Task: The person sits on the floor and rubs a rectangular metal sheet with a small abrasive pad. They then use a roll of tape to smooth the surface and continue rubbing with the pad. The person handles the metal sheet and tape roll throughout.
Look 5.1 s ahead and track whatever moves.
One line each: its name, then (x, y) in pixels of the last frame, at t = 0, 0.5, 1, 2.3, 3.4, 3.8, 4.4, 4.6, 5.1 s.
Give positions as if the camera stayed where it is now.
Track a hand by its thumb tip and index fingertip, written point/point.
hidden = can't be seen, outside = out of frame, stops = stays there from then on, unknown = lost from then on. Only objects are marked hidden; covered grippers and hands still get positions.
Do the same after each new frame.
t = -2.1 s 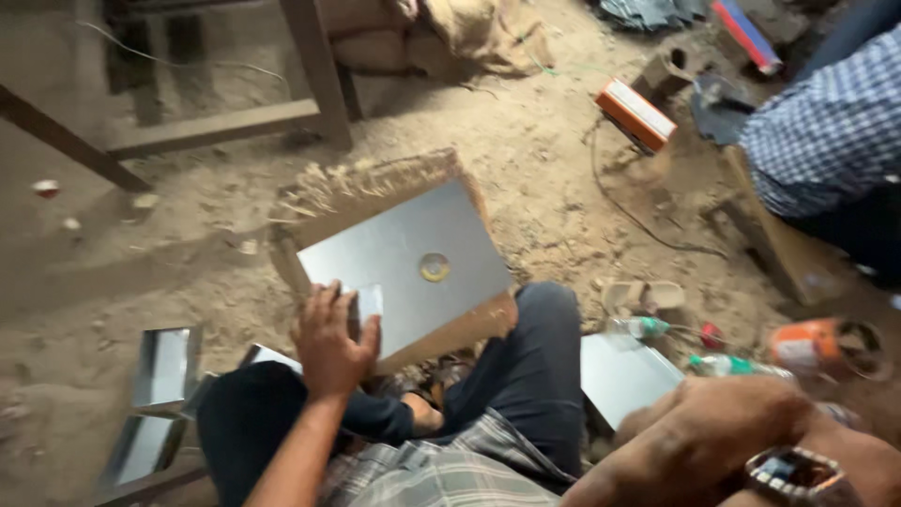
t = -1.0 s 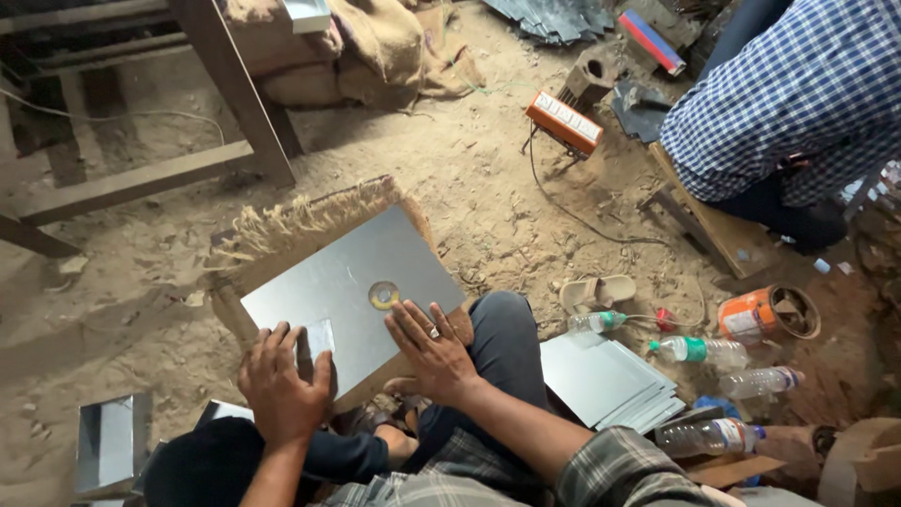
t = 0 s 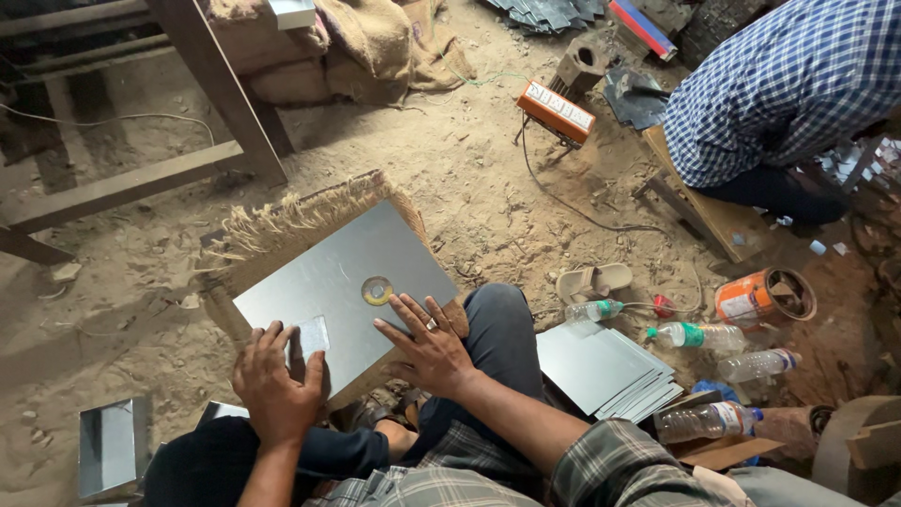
left hand: (320, 353)/(287, 330) (317, 353)/(287, 330) (323, 351)/(295, 329) (335, 350)/(296, 327) (347, 362)/(290, 324) (353, 390)/(308, 321) stops
right hand: (382, 372)/(376, 322) (385, 368)/(377, 321) (497, 236)/(539, 139) (849, 211)/(737, 119) (452, 352)/(455, 299) stops

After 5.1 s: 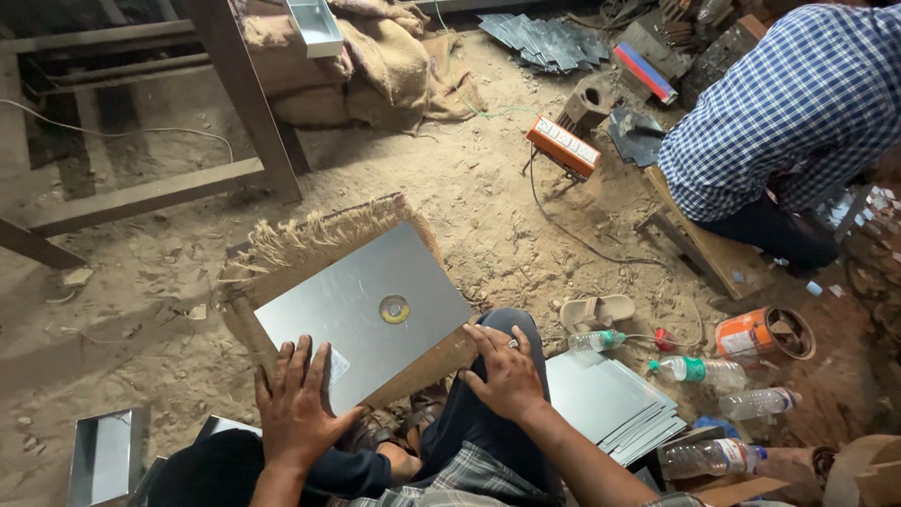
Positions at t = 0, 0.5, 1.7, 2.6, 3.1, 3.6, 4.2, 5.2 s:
left hand: (365, 415)/(325, 340) (368, 413)/(313, 346) (365, 402)/(321, 358) (365, 404)/(318, 360) (354, 412)/(299, 363) (356, 411)/(311, 365) stops
right hand: (463, 376)/(467, 324) (467, 378)/(472, 326) (471, 371)/(474, 320) (487, 351)/(510, 297) (695, 246)/(756, 207) (457, 378)/(465, 317) (455, 373)/(465, 313) (456, 370)/(464, 311)

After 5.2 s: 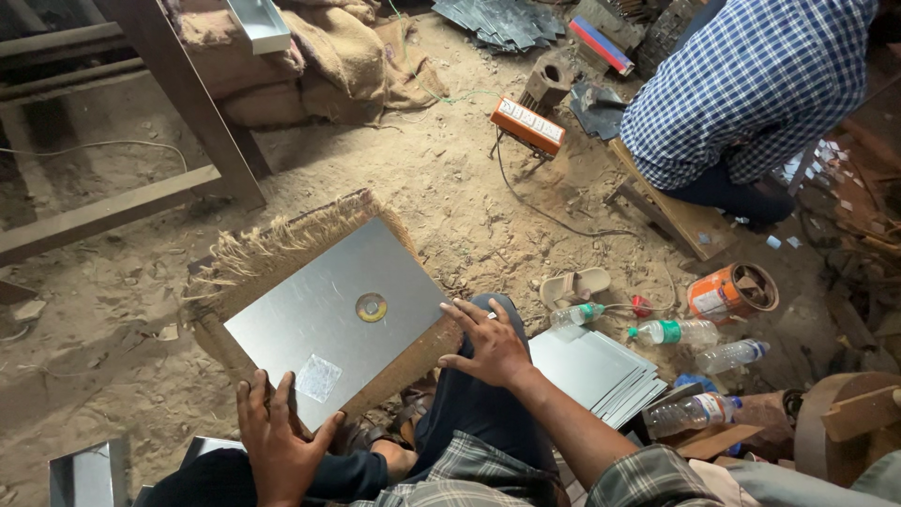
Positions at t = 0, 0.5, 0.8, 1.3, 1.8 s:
left hand: (338, 415)/(286, 375) (340, 415)/(286, 374) (337, 414)/(286, 374) (354, 424)/(298, 379) outside
right hand: (440, 364)/(443, 303) (440, 363)/(445, 302) (439, 362)/(443, 301) (429, 332)/(439, 280) (297, 454)/(240, 409)

